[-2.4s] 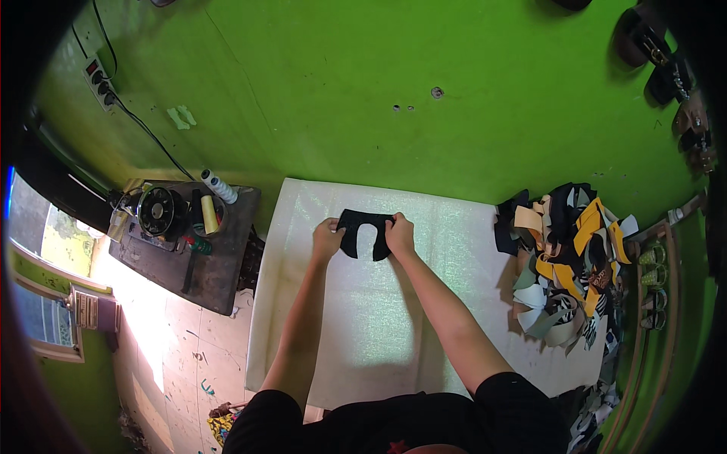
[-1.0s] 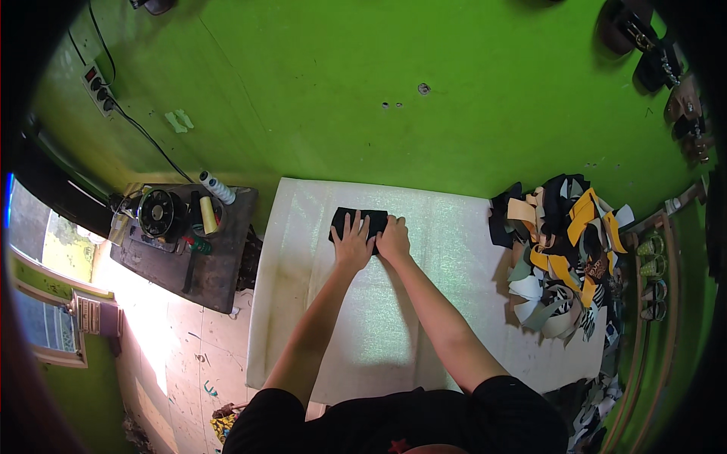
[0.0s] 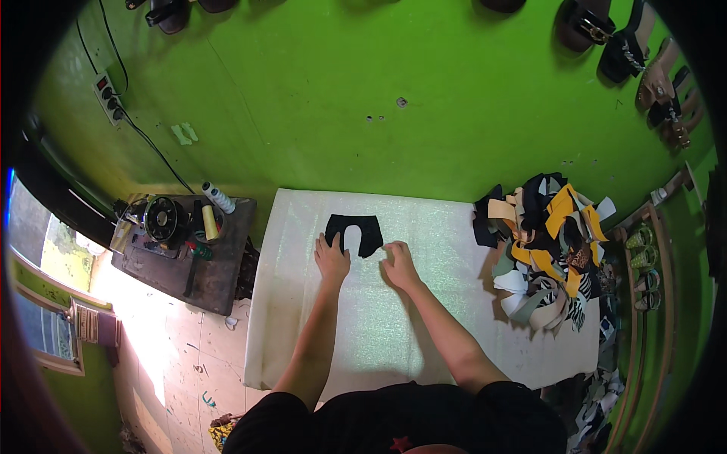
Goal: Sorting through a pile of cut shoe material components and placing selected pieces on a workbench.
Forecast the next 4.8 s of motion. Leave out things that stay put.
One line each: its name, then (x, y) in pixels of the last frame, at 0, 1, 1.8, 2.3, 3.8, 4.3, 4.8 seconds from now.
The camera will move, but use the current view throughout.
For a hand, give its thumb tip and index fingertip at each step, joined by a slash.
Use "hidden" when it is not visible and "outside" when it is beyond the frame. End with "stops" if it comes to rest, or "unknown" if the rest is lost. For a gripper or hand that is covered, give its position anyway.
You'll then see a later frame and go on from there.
black U-shaped shoe piece: hidden hidden (531, 238) (534, 235) (515, 254) (466, 282) (447, 291)
black U-shaped shoe piece: hidden hidden (559, 224) (574, 225) (582, 251) (548, 294) (532, 290)
left hand: (349, 252)/(338, 233) (450, 300)/(447, 283) (530, 245)/(526, 224) (540, 234)/(534, 231) (512, 248)/(513, 249) (464, 272)/(474, 275) (458, 299)/(452, 287)
right hand: (386, 262)/(388, 246) (525, 293)/(522, 290) (562, 230)/(560, 224) (585, 217)/(589, 215) (607, 231)/(607, 233) (589, 247)/(573, 256) (526, 283)/(527, 276)

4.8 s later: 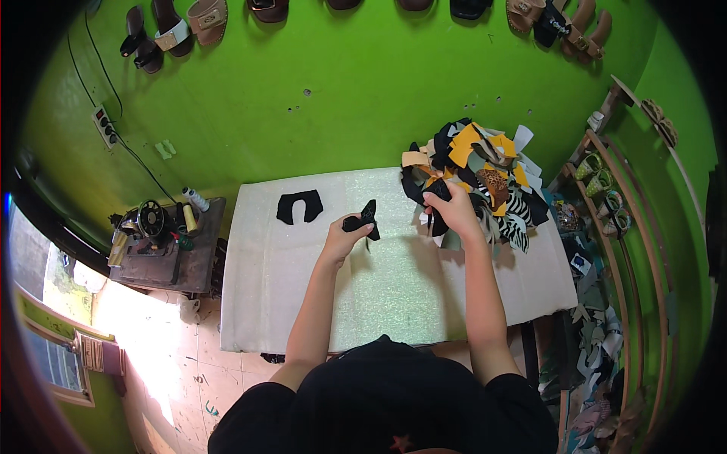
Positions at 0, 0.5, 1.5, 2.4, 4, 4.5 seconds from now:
black U-shaped shoe piece: (362, 221) (353, 217) (394, 222) (377, 219) (374, 226) (371, 222)
black U-shaped shoe piece: (436, 204) (401, 211) (412, 222) (413, 237) (369, 240) (367, 227)
left hand: (372, 226)/(368, 219) (347, 211)/(352, 207) (356, 221)/(366, 219) (358, 226)/(356, 225) (368, 226)/(373, 218) (351, 224)/(354, 216)
right hand: (425, 196)/(428, 194) (410, 198)/(410, 193) (402, 215)/(403, 211) (418, 221)/(421, 219) (405, 225)/(399, 225) (393, 229)/(393, 221)

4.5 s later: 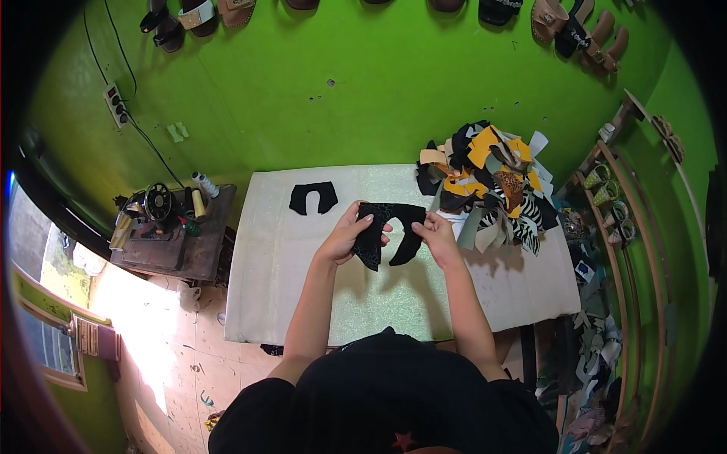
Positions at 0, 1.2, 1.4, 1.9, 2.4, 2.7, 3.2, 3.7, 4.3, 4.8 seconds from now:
black U-shaped shoe piece: (391, 216) (353, 219) (342, 223) (316, 198) (313, 191) stops
black U-shaped shoe piece: (387, 220) (356, 222) (345, 225) (318, 201) (316, 195) (313, 194) hidden hidden hidden hidden
left hand: (373, 216)/(376, 208) (338, 226)/(343, 224) (328, 231)/(333, 229) (304, 208)/(299, 206) (298, 203)/(295, 202) (298, 202)/(294, 200) (316, 208)/(319, 194) (319, 210)/(316, 193) (332, 226)/(333, 215) (400, 275)/(405, 267)
right hand: (412, 224)/(412, 216) (381, 225)/(377, 219) (367, 224)/(366, 225) (335, 201)/(340, 201) (332, 194)/(337, 194) (329, 195)/(338, 191) (325, 212)/(331, 192) (322, 217)/(329, 194) (370, 260)/(367, 253) (426, 256)/(425, 252)

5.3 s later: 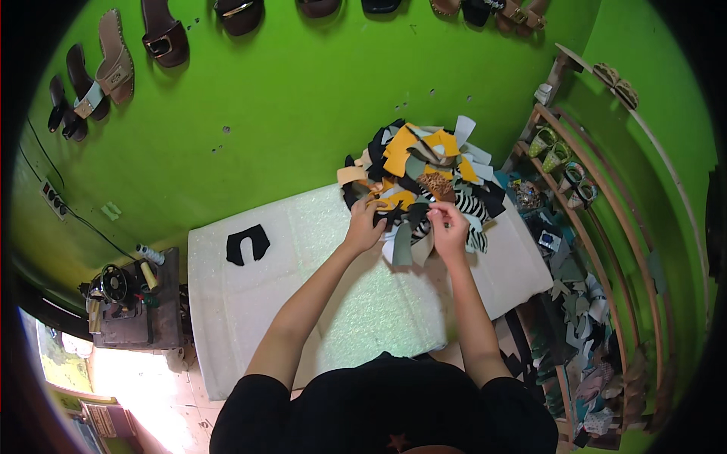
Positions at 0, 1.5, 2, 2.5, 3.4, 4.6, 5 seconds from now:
black U-shaped shoe piece: hidden (371, 160) (381, 161) (382, 157) (363, 158) (325, 253) (305, 247)
left hand: (384, 222)/(382, 204) (368, 147)/(354, 148) (381, 152)/(377, 154) (375, 144)/(375, 147) (357, 142)/(362, 142) (299, 240)/(301, 230) (299, 252)/(299, 245)
right hand: (436, 210)/(433, 206) (401, 166)/(401, 149) (405, 152)/(408, 148) (420, 147)/(419, 138) (397, 169)/(391, 158) (318, 253)/(321, 250) (311, 256)/(322, 246)

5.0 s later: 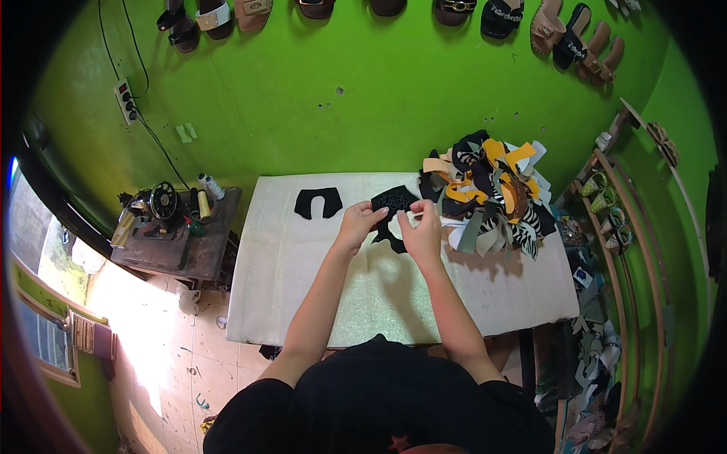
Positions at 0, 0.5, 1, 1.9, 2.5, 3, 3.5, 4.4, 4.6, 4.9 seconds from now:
black U-shaped shoe piece: (392, 207) (385, 220) (376, 210) (372, 207) (360, 233) (323, 222) (316, 198) stops
left hand: (385, 210)/(384, 206) (385, 212)/(388, 205) (366, 225)/(367, 215) (353, 199)/(353, 204) (352, 242)/(353, 243) (310, 233)/(307, 232) (303, 206)/(299, 202) (305, 208)/(305, 202) (313, 202)/(314, 197) (316, 206)/(322, 200)
right hand: (398, 215)/(409, 210) (389, 204)/(390, 201) (390, 205)/(397, 198) (397, 204)/(400, 205) (382, 224)/(385, 223) (342, 224)/(347, 221) (332, 204)/(333, 199) (332, 210)/(337, 200) (330, 208)/(334, 196) (326, 205)/(326, 190)

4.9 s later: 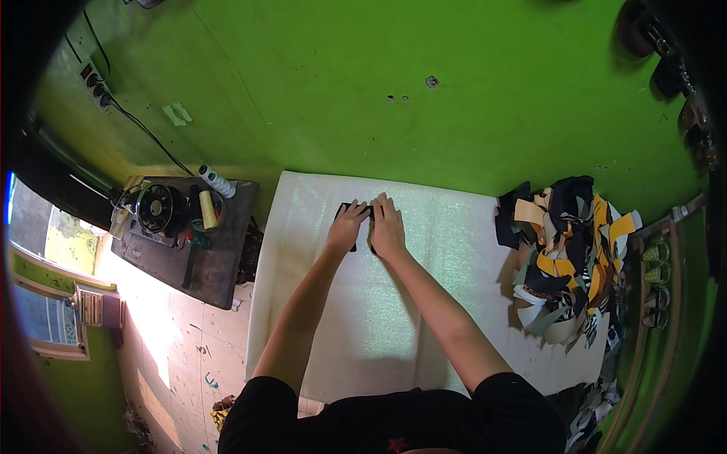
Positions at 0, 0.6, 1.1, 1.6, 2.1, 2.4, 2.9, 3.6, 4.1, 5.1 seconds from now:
brown patterned shoe piece: (601, 281) (601, 281) (601, 281) (601, 281) (601, 281) (601, 281) (599, 283) (597, 286) (586, 273) (564, 308)
left hand: (360, 219)/(367, 210) (356, 224)/(361, 211) (349, 307)/(357, 301) (423, 311)/(435, 310) (555, 284)/(560, 278) (603, 286)/(611, 270) (577, 309)/(584, 287) (598, 278)/(596, 275) (588, 267)/(578, 261) (546, 292)/(548, 280)
right hand: (374, 223)/(376, 202) (386, 233)/(396, 207) (511, 299)/(511, 297) (548, 329)/(548, 327) (599, 324)/(600, 322) (602, 304)/(609, 299) (607, 286)/(609, 287) (602, 312)/(604, 304) (580, 306)/(583, 298) (587, 301)/(583, 305)

